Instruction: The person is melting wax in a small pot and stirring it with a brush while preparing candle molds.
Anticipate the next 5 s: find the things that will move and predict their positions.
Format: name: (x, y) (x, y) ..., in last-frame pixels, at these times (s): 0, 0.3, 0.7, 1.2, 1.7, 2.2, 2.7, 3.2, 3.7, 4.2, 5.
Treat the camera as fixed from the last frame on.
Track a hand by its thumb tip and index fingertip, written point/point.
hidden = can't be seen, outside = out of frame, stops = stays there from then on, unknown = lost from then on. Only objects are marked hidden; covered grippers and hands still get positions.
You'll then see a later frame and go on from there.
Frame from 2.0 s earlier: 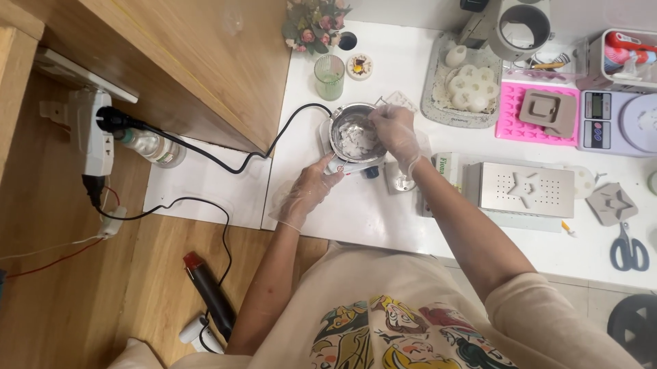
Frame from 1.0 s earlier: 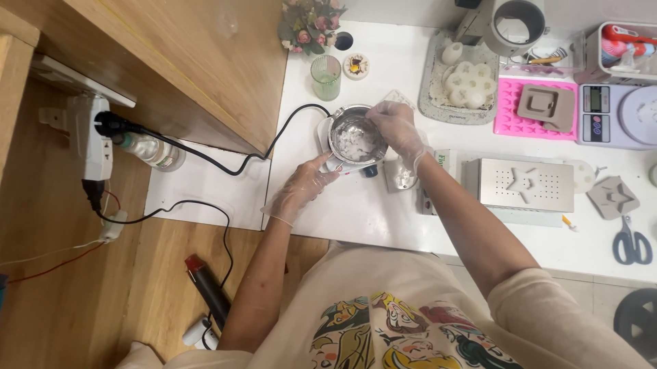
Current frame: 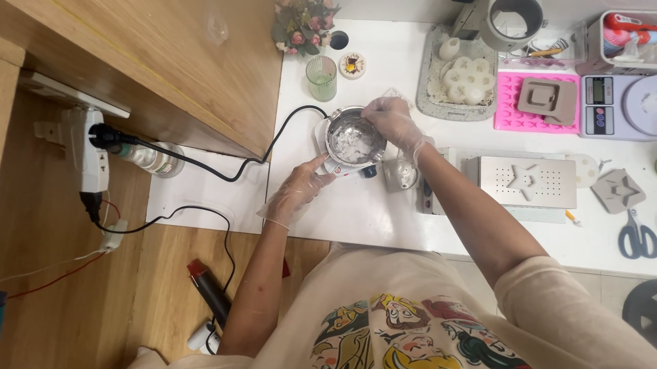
thin metal stirring tool: (357, 122) (357, 122) (362, 119) (358, 123) (353, 120) (348, 123) (377, 141) (364, 135) (360, 144) (377, 133) (370, 131)
left hand: (334, 176)/(326, 154) (336, 175)/(327, 152) (335, 177)/(327, 155) (337, 177)/(328, 155) (338, 178)/(330, 154) (337, 179)/(330, 157) (338, 183)/(327, 174) (335, 188)/(317, 167) (324, 211)/(300, 191) (314, 232)/(303, 231) (324, 205)/(300, 197)
right hand: (366, 111)/(365, 116) (363, 112)/(361, 117) (370, 108)/(366, 113) (364, 114)/(363, 120) (357, 112)/(356, 114) (351, 126)/(346, 124) (388, 139)/(381, 139) (383, 135)/(368, 133) (377, 146)/(374, 140) (394, 131)/(390, 129) (373, 131)/(370, 132)

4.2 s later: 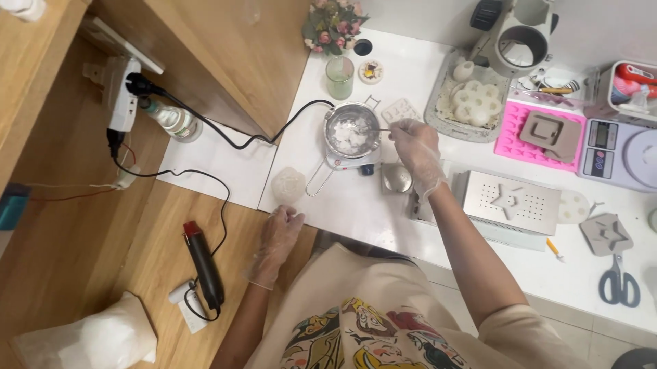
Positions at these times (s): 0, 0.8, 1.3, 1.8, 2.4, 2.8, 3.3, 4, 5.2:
thin metal stirring tool: (378, 130) (372, 128) (364, 137) (372, 131) (357, 141) (358, 147) (366, 146) (360, 141) (377, 132)
left hand: (301, 214)/(293, 212) (315, 189)/(295, 179) (322, 185)/(308, 164) stops
right hand: (393, 131)/(391, 129) (375, 128)/(373, 130) (375, 137)/(373, 138) (382, 129)/(382, 130) (367, 137)/(364, 139) (366, 145)/(364, 143) (373, 147)/(370, 148) (369, 145)/(367, 143) (387, 143)/(383, 137)

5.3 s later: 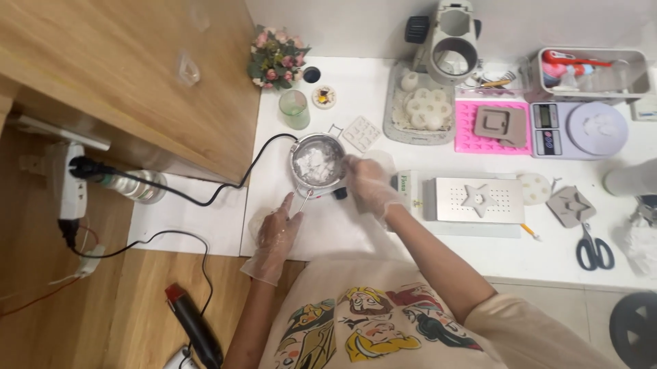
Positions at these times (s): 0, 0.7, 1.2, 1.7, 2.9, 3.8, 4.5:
thin metal stirring tool: (339, 161) (337, 161) (329, 171) (338, 162) (334, 164) (332, 164) (334, 174)

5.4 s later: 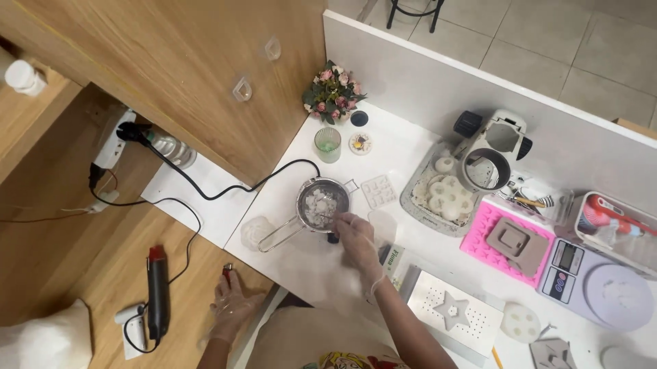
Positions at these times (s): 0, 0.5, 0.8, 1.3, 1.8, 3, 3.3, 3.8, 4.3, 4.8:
thin metal stirring tool: (328, 216) (334, 211) (331, 212) (338, 212) (341, 214) (341, 208) (338, 209) (336, 211) (341, 221) (349, 236)
left hand: (265, 292)/(231, 269) (271, 300)/(235, 266) (273, 302)/(237, 268) (275, 304)/(238, 269) (275, 305)/(239, 268) (277, 307)/(239, 269) (276, 303)/(234, 269) (266, 300)/(236, 263) unknown
right hand: (339, 220)/(334, 217) (346, 218)/(340, 217) (339, 219)/(334, 221) (353, 216)/(347, 215) (356, 216)/(350, 213) (354, 212)/(350, 208) (342, 214)/(361, 201) (342, 223)/(349, 213) (351, 220)/(351, 215) (356, 239)/(357, 233)

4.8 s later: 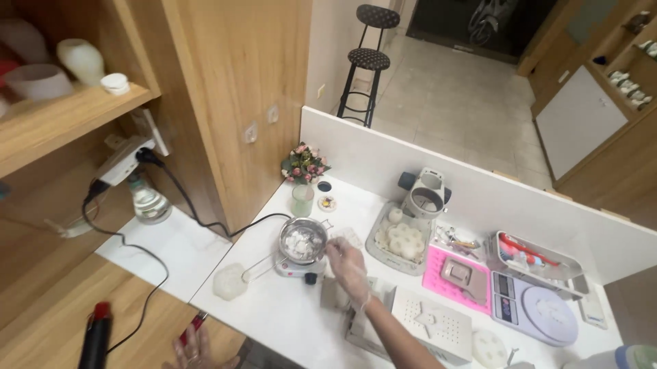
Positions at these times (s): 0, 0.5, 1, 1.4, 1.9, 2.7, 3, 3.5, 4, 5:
thin metal stirring tool: (320, 247) (317, 243) (317, 246) (321, 247) (319, 229) (308, 217) (314, 215) (314, 213) (302, 231) (311, 215)
left hand: (234, 351)/(204, 325) (237, 354)/(200, 324) (237, 362)/(197, 328) (235, 363)/(195, 329) (235, 345)/(193, 324) (242, 301)/(197, 293) stops
right hand: (328, 246)/(326, 246) (325, 238)/(320, 243) (328, 238)/(321, 244) (330, 236)/(325, 243) (330, 229)/(326, 226) (317, 205)/(313, 210) (324, 205)/(321, 211) (318, 210)/(315, 218) (311, 215)/(307, 221) (313, 210)/(308, 213)

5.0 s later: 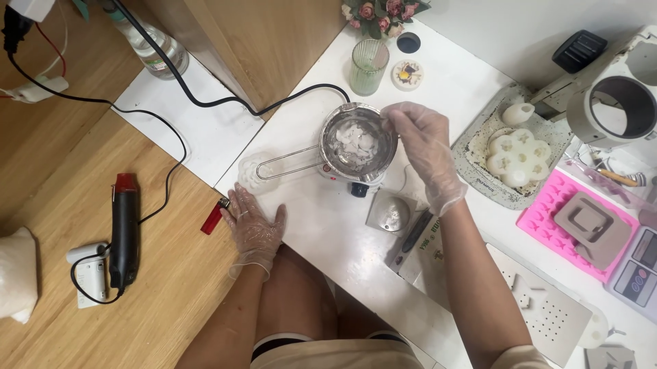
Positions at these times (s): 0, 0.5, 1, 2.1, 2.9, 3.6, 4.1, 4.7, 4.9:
thin metal stirring tool: (383, 123) (387, 119) (373, 147) (393, 135) (395, 124) (384, 121) stops
right hand: (388, 116)/(378, 119) (396, 112)/(387, 118) (390, 122)/(382, 132) (405, 126)/(399, 132) (405, 117)/(400, 128) (401, 121)/(391, 125) (407, 115)/(397, 122) stops

